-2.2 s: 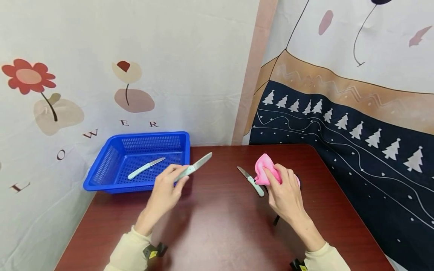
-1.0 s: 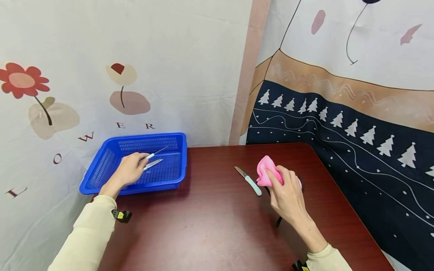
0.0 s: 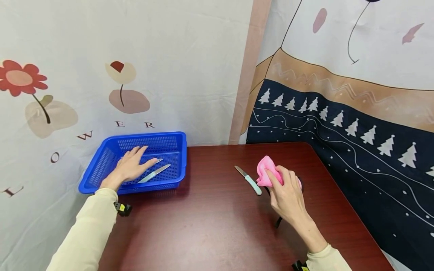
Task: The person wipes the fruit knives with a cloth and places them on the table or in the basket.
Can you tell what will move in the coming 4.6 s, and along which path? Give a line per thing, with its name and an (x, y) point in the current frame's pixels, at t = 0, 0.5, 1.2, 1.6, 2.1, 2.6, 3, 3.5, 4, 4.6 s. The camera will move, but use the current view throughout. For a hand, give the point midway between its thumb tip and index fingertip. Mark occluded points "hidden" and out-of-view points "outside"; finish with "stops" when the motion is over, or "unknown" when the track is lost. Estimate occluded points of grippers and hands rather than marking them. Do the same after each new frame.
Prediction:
fruit knife with pale mint handle: (248, 179) (248, 179) (248, 179) (248, 179) (248, 179) (249, 179) (248, 178) (245, 179) (237, 183) (227, 178)
pink cloth: (269, 172) (276, 172) (289, 176) (290, 177) (290, 178) (291, 179) (290, 179) (290, 179) (287, 179) (281, 177)
left hand: (145, 153) (164, 144) (219, 154) (243, 174) (254, 185) (257, 189) (250, 191) (238, 186) (227, 188) (217, 183)
right hand: (262, 178) (270, 178) (284, 183) (286, 184) (285, 185) (286, 185) (285, 185) (284, 186) (281, 185) (275, 184)

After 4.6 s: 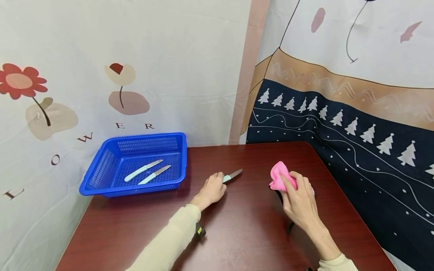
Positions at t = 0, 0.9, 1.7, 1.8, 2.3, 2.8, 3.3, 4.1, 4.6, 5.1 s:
fruit knife with pale mint handle: (227, 178) (221, 172) (226, 178) stops
pink cloth: (281, 177) (244, 177) (234, 180) (236, 179) (246, 173) (256, 166) (239, 176) (240, 176) (252, 169) (258, 166)
left hand: (217, 183) (211, 177) (215, 182) stops
right hand: (275, 184) (240, 184) (230, 187) (232, 186) (241, 179) (249, 173) (234, 182) (235, 182) (247, 174) (252, 172)

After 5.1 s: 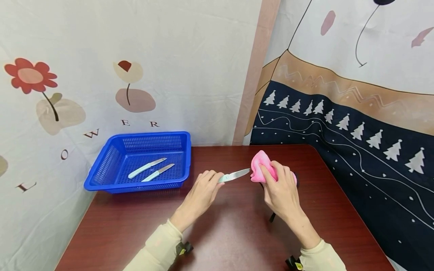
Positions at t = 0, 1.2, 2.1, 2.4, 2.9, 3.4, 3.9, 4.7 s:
pink cloth: (262, 167) (240, 178) (257, 169) (261, 166) (239, 178) (236, 180) (244, 175) (260, 167)
right hand: (256, 173) (236, 184) (252, 174) (254, 172) (233, 185) (232, 186) (238, 181) (254, 173)

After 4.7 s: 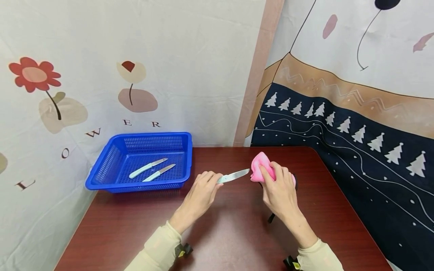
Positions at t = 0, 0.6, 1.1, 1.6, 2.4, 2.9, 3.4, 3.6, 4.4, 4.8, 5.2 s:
pink cloth: (262, 168) (251, 173) (237, 182) (243, 177) (256, 170) (263, 167) (258, 169) (254, 173) (240, 181) (247, 176) (255, 170)
left hand: (217, 181) (216, 180) (218, 181) (218, 181) (216, 182) (217, 181) (219, 183) (220, 184) (221, 191) stops
right hand: (256, 174) (246, 179) (232, 189) (238, 184) (251, 176) (257, 173) (253, 176) (248, 178) (236, 186) (243, 183) (250, 176)

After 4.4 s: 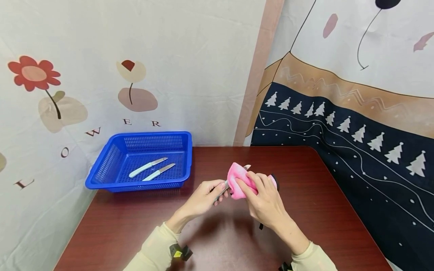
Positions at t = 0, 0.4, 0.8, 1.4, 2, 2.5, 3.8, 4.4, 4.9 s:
pink cloth: (239, 181) (246, 175) (255, 169) (251, 173) (238, 182) (245, 175) (241, 179) (238, 181) (246, 174)
right hand: (236, 186) (242, 183) (249, 176) (246, 178) (234, 187) (240, 182) (237, 184) (234, 186) (241, 180)

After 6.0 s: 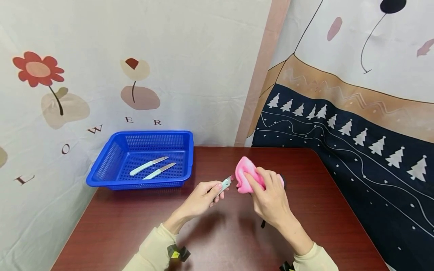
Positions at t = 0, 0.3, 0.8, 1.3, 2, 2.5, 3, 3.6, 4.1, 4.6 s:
pink cloth: (248, 175) (235, 185) (238, 183) (246, 176) (262, 167) (240, 181) (234, 186) (244, 177) (253, 172) (263, 167)
right hand: (243, 181) (232, 189) (234, 187) (242, 182) (255, 173) (236, 186) (230, 191) (239, 185) (247, 178) (257, 174)

